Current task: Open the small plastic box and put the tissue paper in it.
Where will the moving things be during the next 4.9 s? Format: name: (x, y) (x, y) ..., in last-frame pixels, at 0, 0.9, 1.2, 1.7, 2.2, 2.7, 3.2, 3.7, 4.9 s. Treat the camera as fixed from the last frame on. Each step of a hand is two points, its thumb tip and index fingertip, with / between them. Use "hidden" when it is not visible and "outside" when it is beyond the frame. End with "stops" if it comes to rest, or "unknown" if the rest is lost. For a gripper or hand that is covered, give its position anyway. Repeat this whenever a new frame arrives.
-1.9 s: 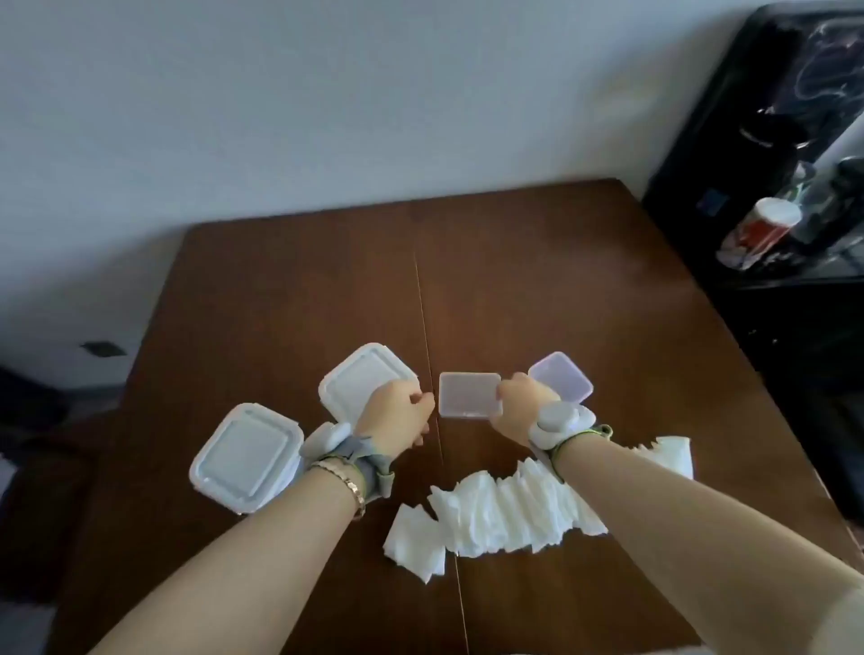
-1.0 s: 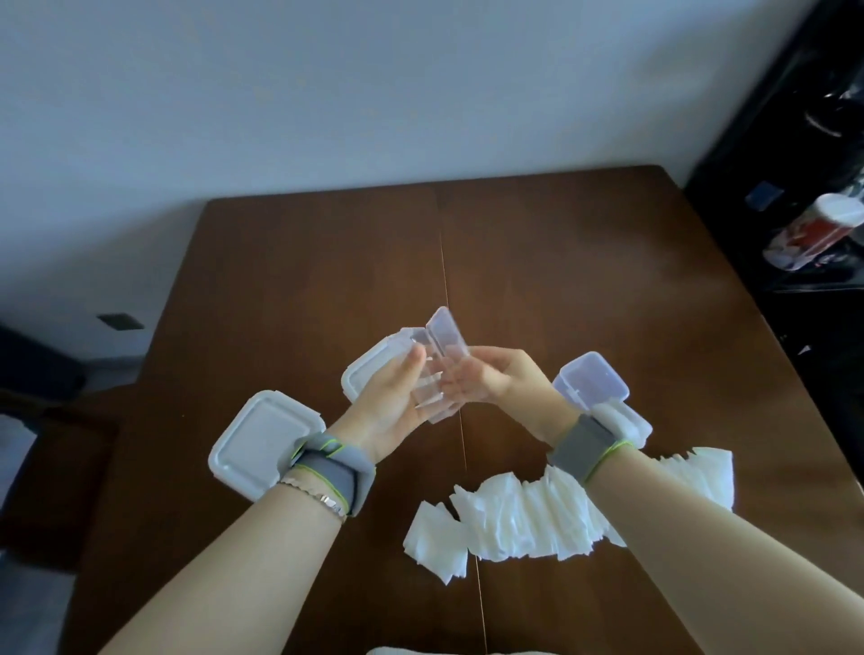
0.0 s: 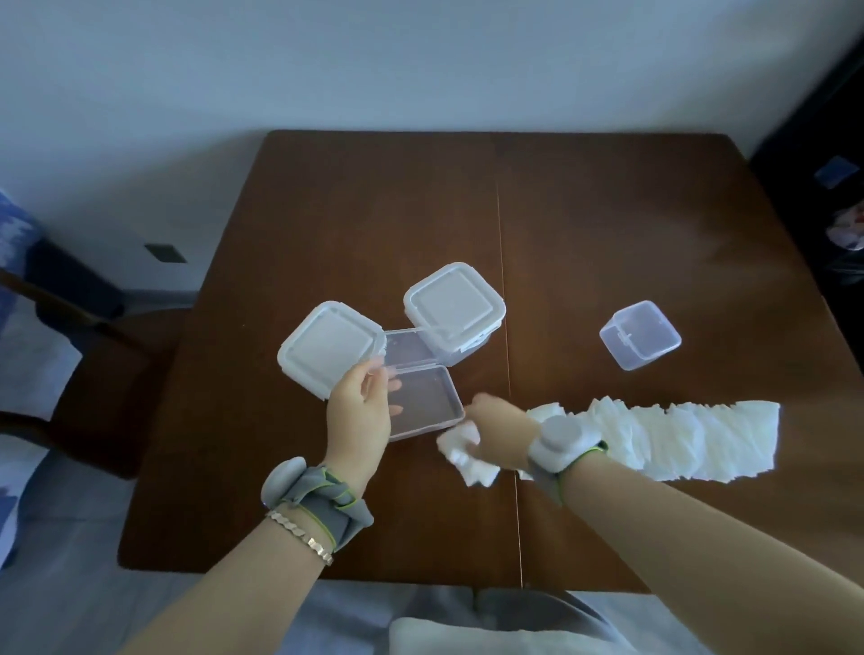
flat clear rectangular hinged box: (421, 394) (525, 339) (528, 348) (528, 359) (540, 360) (518, 364) (528, 351) (514, 352) (512, 343)
bunch of white tissue squares: (467, 452) (519, 349) (520, 358) (519, 371) (522, 388) (601, 315) (522, 360) (587, 320) (507, 346)
left hand: (374, 361)/(380, 350) (481, 281)/(501, 296) (484, 292)/(501, 304) (491, 302)/(506, 317) (512, 319)/(529, 327) (481, 346)/(493, 316) (502, 332)/(509, 301) (490, 356)/(484, 298) (506, 342)/(480, 291)
right hand: (472, 433)/(465, 425) (511, 350)/(517, 333) (507, 349)/(515, 327) (512, 372)/(525, 350) (515, 368)/(510, 358) (599, 300)/(598, 273) (522, 334)/(524, 319) (590, 297)/(602, 275) (561, 341)/(550, 334)

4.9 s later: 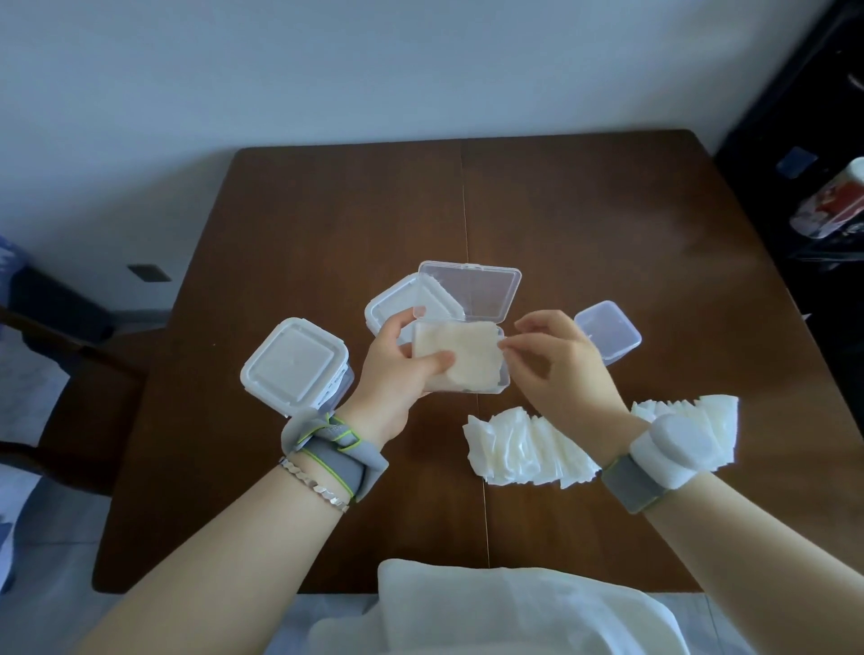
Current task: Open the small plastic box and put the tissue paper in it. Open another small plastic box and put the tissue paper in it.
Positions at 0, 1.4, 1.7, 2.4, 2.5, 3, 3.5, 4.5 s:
flat clear rectangular hinged box: (462, 352) (509, 328) (512, 346) stops
small square purplish hinged box: (606, 332) (606, 332) (606, 332) (485, 319) (484, 334) (459, 421) (410, 449) (445, 447)
bunch of white tissue squares: (459, 355) (507, 331) (513, 344) stops
bunch of white tissue squares: hidden (499, 445) (499, 445) (499, 445) (499, 445) (499, 445) (495, 467) (477, 383)
left hand: (457, 351)/(430, 302) (479, 357)/(482, 356) (483, 346)/(491, 352) (476, 274)/(491, 301) (477, 300)/(491, 320) (466, 354)/(472, 380) (388, 396)/(402, 413) (455, 346)/(476, 350)
right hand: (509, 348)/(501, 341) (513, 351)/(507, 330) (531, 327)/(538, 307) (484, 281)/(481, 282) (485, 295)/(474, 303) (488, 298)/(477, 342) (486, 455)/(483, 427) (483, 359)/(471, 345)

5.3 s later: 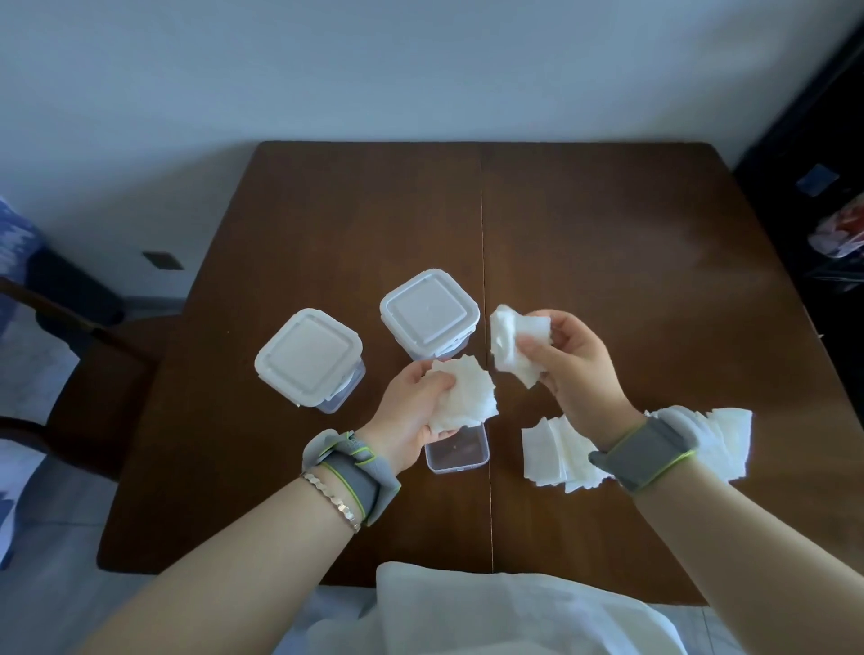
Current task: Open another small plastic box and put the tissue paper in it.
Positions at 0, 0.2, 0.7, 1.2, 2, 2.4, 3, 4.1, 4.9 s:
small square purplish hinged box: (456, 444) (456, 444) (456, 444) (442, 427) (462, 454) (460, 454) (460, 453) (456, 428) (460, 437)
bunch of white tissue squares: (463, 392) (476, 390) (473, 389) (434, 443) (466, 468) (461, 464) (461, 463) (453, 437) (457, 446)
left hand: (459, 377)/(461, 362) (464, 371)/(473, 360) (470, 333)/(481, 340) (425, 412)/(420, 402) (467, 497)/(451, 409) (466, 492)/(447, 400) (462, 490)/(449, 399) (435, 434)/(436, 414) (439, 434)/(429, 437)
right hand: (511, 340)/(518, 322) (471, 371)/(472, 349) (451, 377)/(451, 344) (440, 433)/(441, 408) (458, 449)/(451, 445) (462, 454)/(463, 431) (470, 454)/(457, 449) (451, 432)/(451, 405) (455, 443)/(474, 426)

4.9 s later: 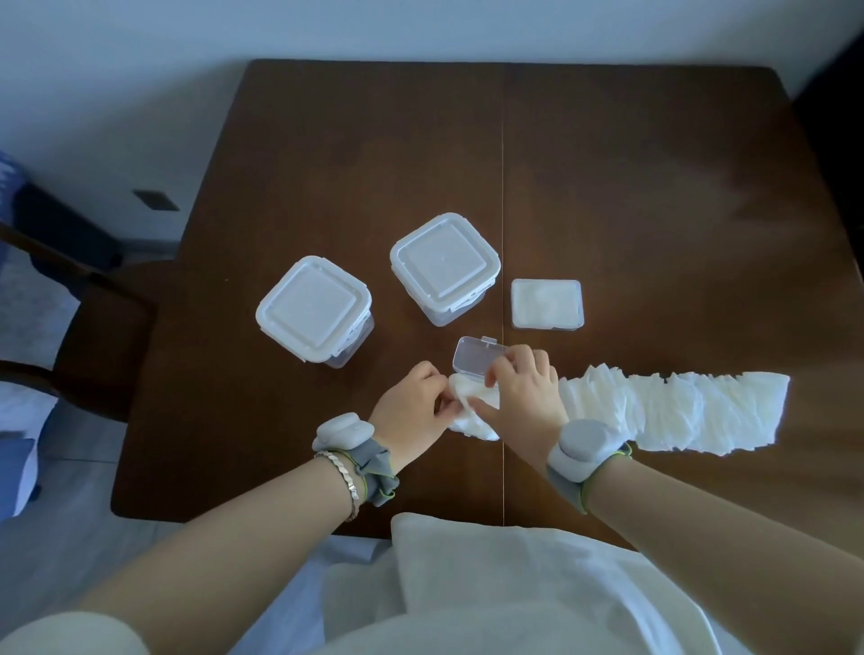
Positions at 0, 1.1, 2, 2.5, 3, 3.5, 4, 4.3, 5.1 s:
small square purplish hinged box: (475, 397) (489, 379) (487, 381) (477, 380) (486, 382) (490, 380) (498, 380) (525, 358) (506, 345)
bunch of white tissue squares: (473, 406) (490, 385) (490, 385) hidden hidden hidden hidden hidden hidden
thin stack of white tissue squares: hidden (570, 423) (556, 386) (477, 380) (488, 386) (497, 388) (498, 384) (523, 357) (507, 345)
left hand: (454, 393)/(443, 395) (483, 410)/(463, 410) (481, 417)/(470, 404) (466, 397)/(470, 384) (473, 399)/(463, 407) (468, 406)/(470, 405) (494, 423)/(481, 364) (529, 369)/(491, 316) (490, 326)/(447, 305)
right hand: (470, 402)/(491, 386) (551, 397)/(555, 386) (565, 360)/(556, 340) (485, 371)/(487, 361) (503, 397)/(496, 380) (501, 384)/(495, 370) (502, 349)/(493, 345) (542, 325)/(519, 318) (483, 368)/(504, 311)

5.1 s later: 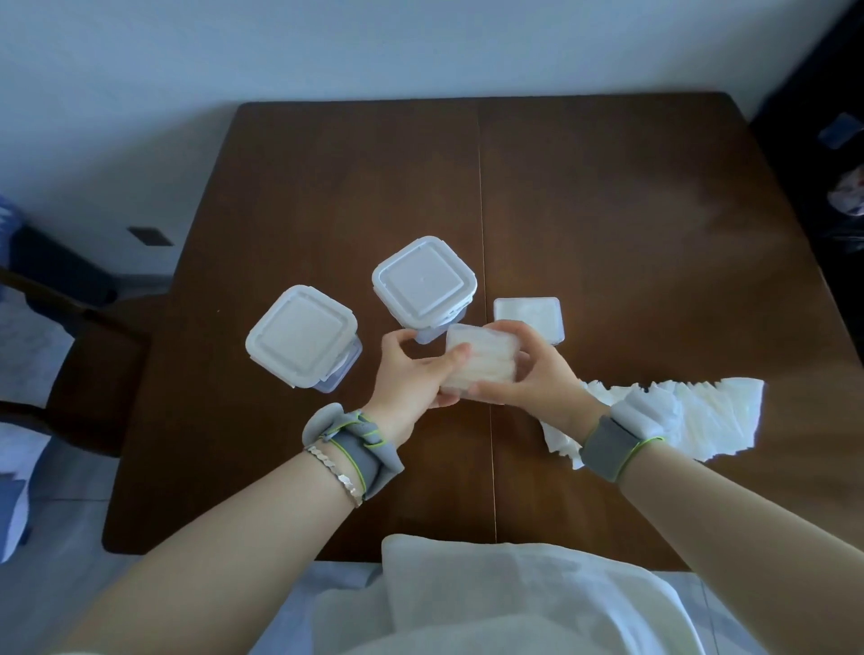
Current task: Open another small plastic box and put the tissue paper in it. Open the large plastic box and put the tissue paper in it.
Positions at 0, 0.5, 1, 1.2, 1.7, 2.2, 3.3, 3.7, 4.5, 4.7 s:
small square purplish hinged box: (481, 362) (484, 384) (534, 305) stops
large clear plastic box: (425, 293) (425, 293) (425, 293) (425, 293) (462, 377) (462, 384) (458, 402) (454, 376) (443, 366) (461, 402)
white square lid with latches: (424, 281) (424, 281) (424, 281) (424, 281) (464, 339) (475, 348) (464, 364) (463, 338) (472, 412) (472, 420)
thin stack of white tissue squares: (481, 362) (484, 384) (533, 305) (539, 302) stops
left hand: (469, 345)/(429, 326) (486, 366)/(476, 341) (441, 323)/(433, 282) (454, 333)/(419, 237) (479, 305)/(467, 327) (468, 341)/(471, 340) (484, 355)/(473, 375) (445, 340)/(459, 355) (449, 404)/(385, 315) (464, 453)/(415, 343)
right hand: (464, 386)/(481, 329) (472, 394)/(485, 354) (541, 329)/(540, 304) (519, 345)/(532, 303) (478, 316)/(478, 318) (502, 315)/(484, 319) (502, 359)/(491, 324) (502, 320)/(485, 326) (518, 377)/(516, 403) (521, 388)/(516, 407)

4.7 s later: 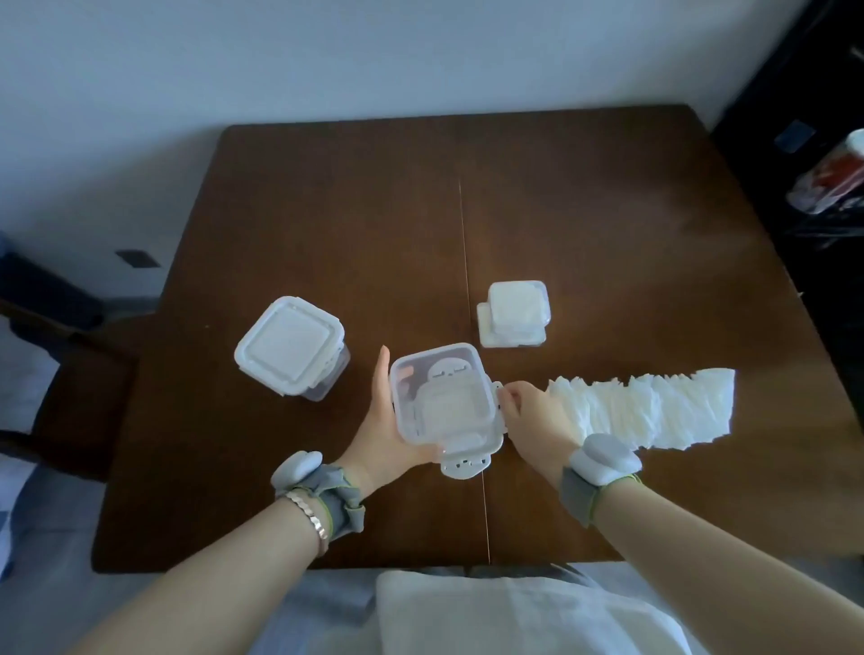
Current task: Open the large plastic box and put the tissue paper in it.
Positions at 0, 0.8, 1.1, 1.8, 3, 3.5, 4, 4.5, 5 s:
large clear plastic box: (444, 400) (466, 416) (466, 416) (466, 416) (463, 415) (475, 412) (507, 409) stops
thick stack of white tissue squares: (581, 408) (560, 398) (537, 327) (506, 339) (449, 411) (462, 414) (505, 416) stops
stack of white tissue squares: hidden hidden hidden hidden (617, 413) (617, 413) (624, 409) (614, 409) (518, 344)
left hand: (450, 451)/(400, 346) (431, 457)/(427, 356) (431, 345)/(422, 296) (480, 284)/(508, 314) (428, 380)/(445, 377) (435, 378)/(450, 382) (463, 364)/(469, 375) (463, 361)/(451, 338) (494, 302)/(531, 315)
right hand: (504, 386)/(500, 406) (541, 404)/(557, 363) (523, 318)/(528, 293) (496, 331)/(462, 325) (444, 407)/(449, 417) (459, 427)/(446, 405) (597, 410)/(626, 388) (602, 410)/(599, 379) (501, 340)/(511, 315)

